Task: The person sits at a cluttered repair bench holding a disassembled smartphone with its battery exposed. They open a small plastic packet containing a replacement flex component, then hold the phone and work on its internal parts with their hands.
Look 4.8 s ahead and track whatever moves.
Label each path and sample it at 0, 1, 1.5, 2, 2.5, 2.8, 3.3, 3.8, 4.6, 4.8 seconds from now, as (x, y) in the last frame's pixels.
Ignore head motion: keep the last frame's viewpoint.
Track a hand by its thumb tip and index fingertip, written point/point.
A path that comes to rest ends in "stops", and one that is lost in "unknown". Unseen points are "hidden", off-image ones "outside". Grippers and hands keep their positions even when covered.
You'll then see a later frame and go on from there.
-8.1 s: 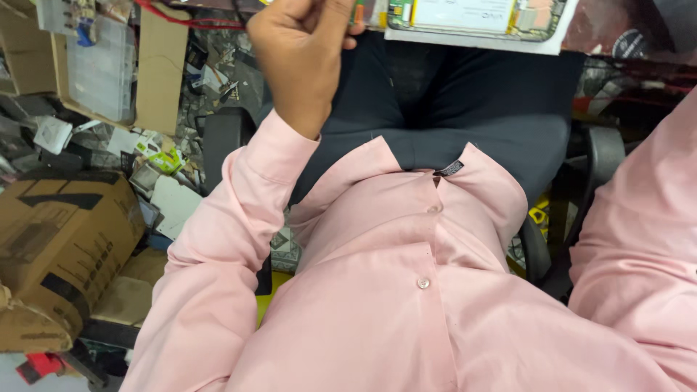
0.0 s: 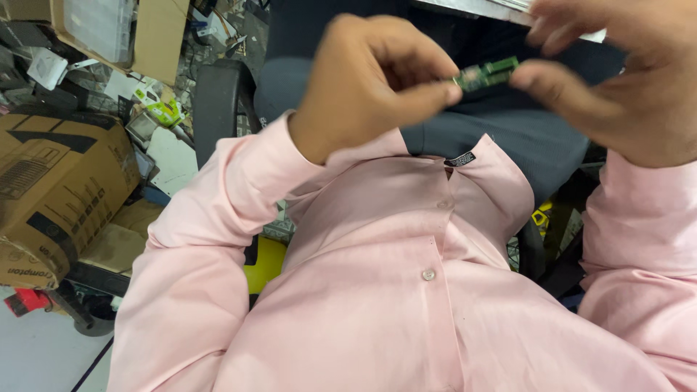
small green circuit board: (485, 74) hidden hidden hidden (563, 63) (570, 32) (574, 28) (572, 51) (552, 65) (552, 69)
opened smartphone with exposed battery: (512, 3) (522, 15) (461, 23) (464, 81) (479, 81) (480, 87) (477, 85) (471, 83) (473, 115) (469, 116)
left hand: (449, 85)/(445, 73) outside/(500, 34) (452, 27)/(464, 39) (441, 99)/(457, 49) (473, 87)/(473, 47) (470, 97)/(472, 54) (463, 93)/(466, 56) (459, 95)/(464, 59) (453, 59)/(476, 85) (465, 71)/(473, 90)

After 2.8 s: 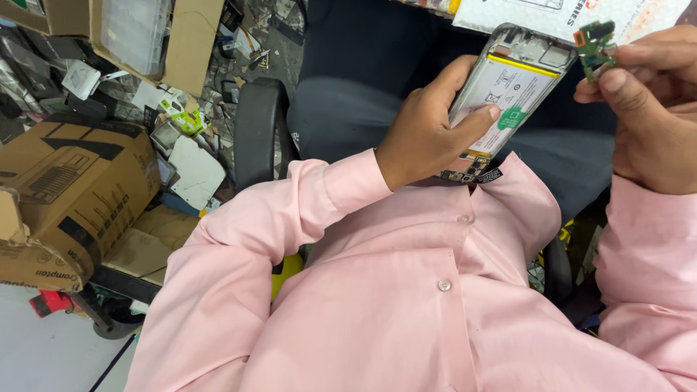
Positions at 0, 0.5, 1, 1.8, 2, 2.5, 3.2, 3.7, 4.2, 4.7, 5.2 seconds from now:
small green circuit board: (596, 49) (600, 44) (599, 68) (576, 82) (577, 85) (560, 88) (534, 95) (515, 93) (508, 93) (507, 97) (516, 108)
opened smartphone with exposed battery: (503, 103) (500, 102) (494, 100) (497, 132) (493, 133) (495, 134) (489, 132) (491, 133) (491, 132) (490, 135) (501, 143)
left hand: (493, 113)/(495, 70) (486, 109)/(489, 73) (481, 111)/(486, 75) (479, 77)/(499, 102) (489, 88)/(496, 106) (489, 97)/(499, 98) (472, 84)/(487, 112) (480, 92)/(492, 103) (483, 95)/(493, 104) (477, 104)/(492, 106) (488, 120)/(501, 112)
right hand: (609, 88)/(625, 77) (627, 73)/(632, 62) (631, 78)/(625, 74) (619, 100)/(617, 96) (616, 104)/(611, 104) (598, 106)/(597, 106) (580, 106)/(578, 115) (568, 111)/(567, 117) (558, 113)/(562, 113) (548, 116)/(555, 111) (528, 120)/(540, 109)

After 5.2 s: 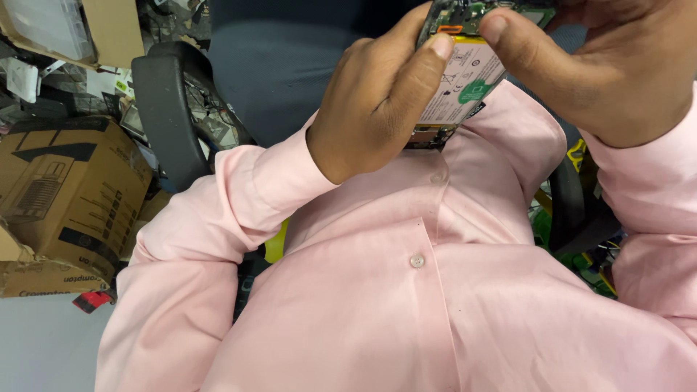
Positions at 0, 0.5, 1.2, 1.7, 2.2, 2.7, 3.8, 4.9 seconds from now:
left hand: (437, 47)/(459, 27) (450, 39)/(468, 37) (431, 28)/(443, 60) (428, 22)/(440, 51) (427, 33)/(437, 47) (428, 28)/(434, 51) (426, 33)/(421, 53) (416, 31)/(428, 49)
right hand: (499, 31)/(515, 10) (494, 36)/(494, 17) (509, 43)/(505, 19) (533, 37)/(516, 29) (538, 31)/(535, 44) (538, 16)/(528, 30) (545, 26)/(536, 43) (558, 40)/(540, 48)

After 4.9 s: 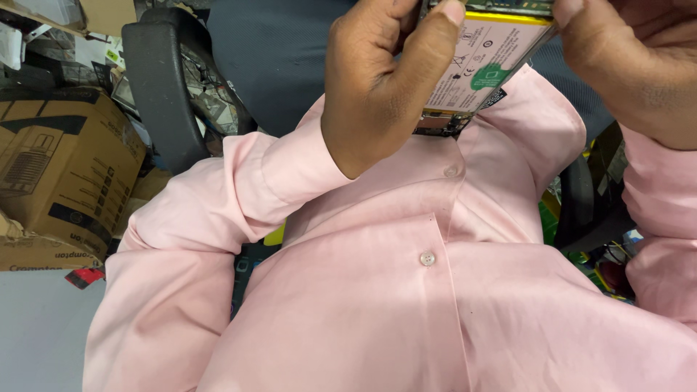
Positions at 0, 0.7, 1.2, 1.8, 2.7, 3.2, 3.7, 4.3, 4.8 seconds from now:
small green circuit board: (506, 5) (506, 11) (513, 51) (532, 77) (513, 25) (520, 24) (515, 29) (518, 36) (515, 45)
opened smartphone with exposed battery: (481, 59) (485, 63) (500, 76) (517, 82) (498, 65) (502, 62) (498, 62) (506, 58) (507, 64)
left hand: (446, 11)/(456, 32) (450, 21)/(450, 19) (468, 61)/(472, 44) (469, 88)/(491, 53) (448, 35)/(457, 42) (451, 48)/(452, 41) (446, 42)/(437, 52) (446, 51)/(460, 28) (439, 50)/(468, 27)
right hand: (591, 29)/(570, 37) (575, 22)/(561, 15) (575, 56)/(568, 23) (597, 72)/(592, 37) (596, 41)/(581, 7) (596, 42)/(579, 7) (590, 54)/(572, 21) (596, 60)/(575, 27) (573, 59)/(548, 32)

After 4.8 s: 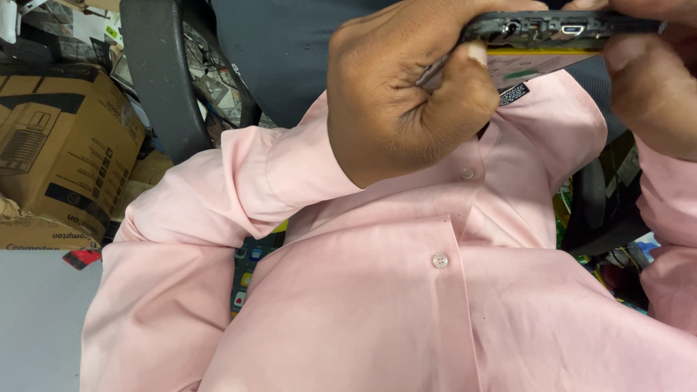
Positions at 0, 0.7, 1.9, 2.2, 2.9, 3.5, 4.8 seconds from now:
small green circuit board: (544, 36) hidden hidden outside outside outside outside
opened smartphone with exposed battery: (534, 57) (518, 17) (517, 32) (511, 14) (504, 36) (440, 43) outside
left hand: (470, 39)/(505, 13) (529, 30)/outside (517, 57)/outside (523, 41)/outside (528, 13)/outside (462, 0)/outside outside
right hand: (600, 53)/(576, 23) outside (561, 19)/(553, 23) (587, 2)/outside outside (519, 26)/outside (626, 137)/outside

